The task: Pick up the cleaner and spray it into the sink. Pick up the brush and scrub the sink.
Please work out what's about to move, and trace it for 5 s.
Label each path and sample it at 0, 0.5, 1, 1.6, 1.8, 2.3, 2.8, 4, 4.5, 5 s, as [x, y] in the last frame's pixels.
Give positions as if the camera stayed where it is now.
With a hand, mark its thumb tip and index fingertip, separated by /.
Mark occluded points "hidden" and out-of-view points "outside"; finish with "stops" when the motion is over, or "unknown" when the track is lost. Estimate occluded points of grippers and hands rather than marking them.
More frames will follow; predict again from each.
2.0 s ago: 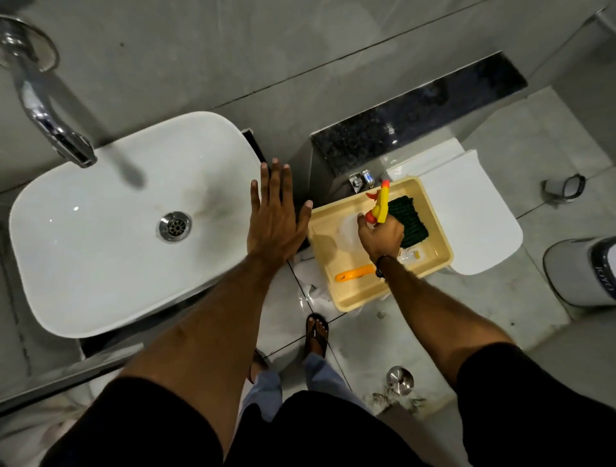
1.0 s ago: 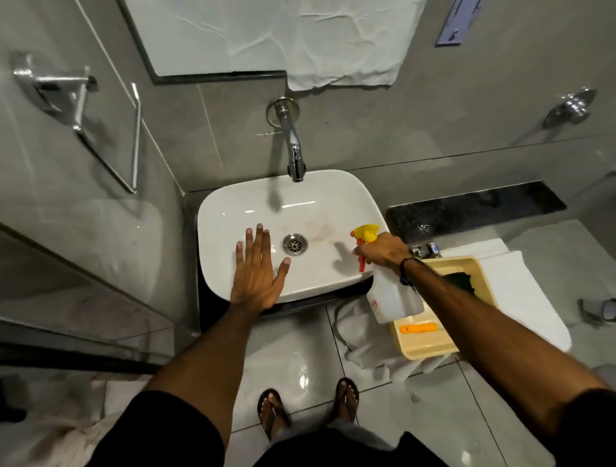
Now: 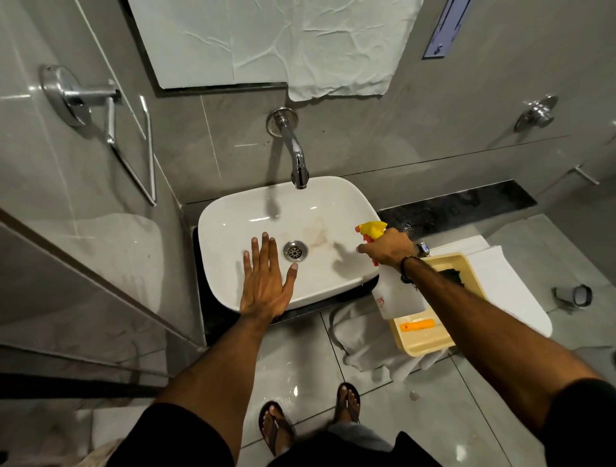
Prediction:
spray bottle with yellow trigger head: [392, 276] [397, 280] [406, 273] [437, 267] [427, 267] [417, 264] stops
scrub brush with orange handle: [429, 323] [429, 323] [429, 323] [429, 323] [429, 323] [429, 323] [442, 324] [356, 235] [306, 241] [306, 246]
left hand: [293, 266]/[270, 241] [293, 265]/[270, 240] [298, 267]/[275, 240] [410, 247]/[389, 219] [406, 247]/[385, 222] [406, 245]/[387, 220] [404, 245]/[385, 220] [260, 264]/[234, 246] [257, 262]/[232, 243] [255, 261]/[230, 240]
right hand: [353, 247]/[368, 243] [359, 253]/[374, 251] [372, 238]/[379, 232] [433, 239]/[430, 254] [419, 249]/[415, 253] [416, 288]/[433, 298] [435, 314]/[430, 325] [359, 233]/[354, 235] [307, 243]/[306, 237] [308, 247]/[306, 242]

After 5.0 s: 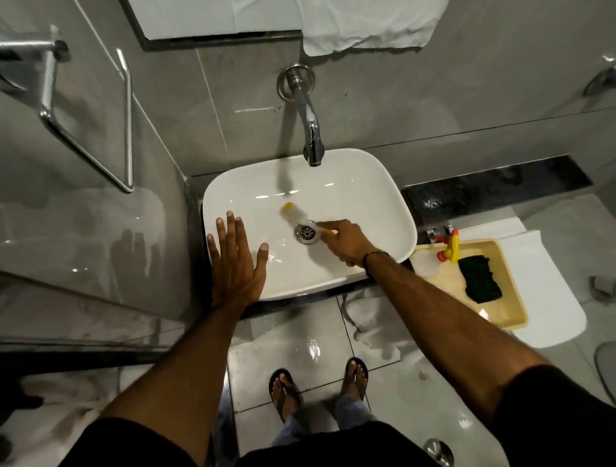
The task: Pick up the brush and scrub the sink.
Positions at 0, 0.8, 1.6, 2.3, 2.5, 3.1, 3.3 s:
scrub brush with orange handle: [320, 228] [334, 249] [386, 233] [358, 225] [381, 224] [342, 253] [331, 241]
right hand: [321, 232]/[319, 224] [338, 256]/[332, 248] [397, 237]/[392, 232] [367, 228]/[362, 218] [389, 228]/[384, 221] [354, 251]/[345, 247] [338, 244]/[333, 233]

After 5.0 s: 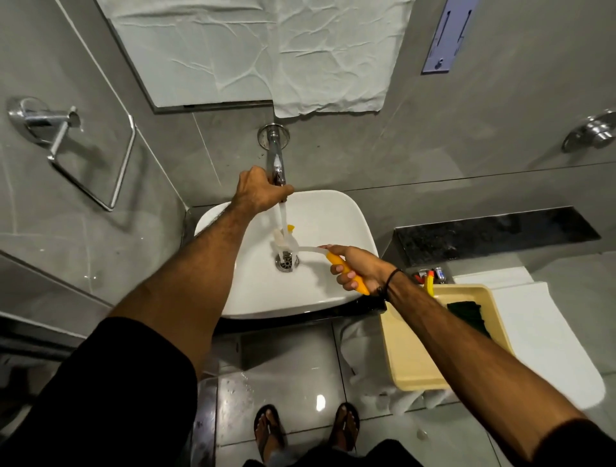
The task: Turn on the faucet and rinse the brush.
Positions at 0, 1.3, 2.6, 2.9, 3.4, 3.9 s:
scrub brush with orange handle: [325, 253] [333, 265] [343, 259] [378, 274] [479, 313] [452, 355]
chrome faucet handle: [279, 186] [293, 189] [294, 185] [295, 191] stops
left hand: [288, 191]/[278, 197] [297, 197]/[293, 188] [301, 188]/[279, 179] [315, 211]/[297, 198] [402, 268]/[390, 237] [407, 269]/[391, 242]
right hand: [332, 251]/[320, 253] [346, 271]/[342, 257] [349, 271]/[354, 261] [387, 274]/[385, 286] [483, 312]/[466, 312] [441, 356]/[431, 358]

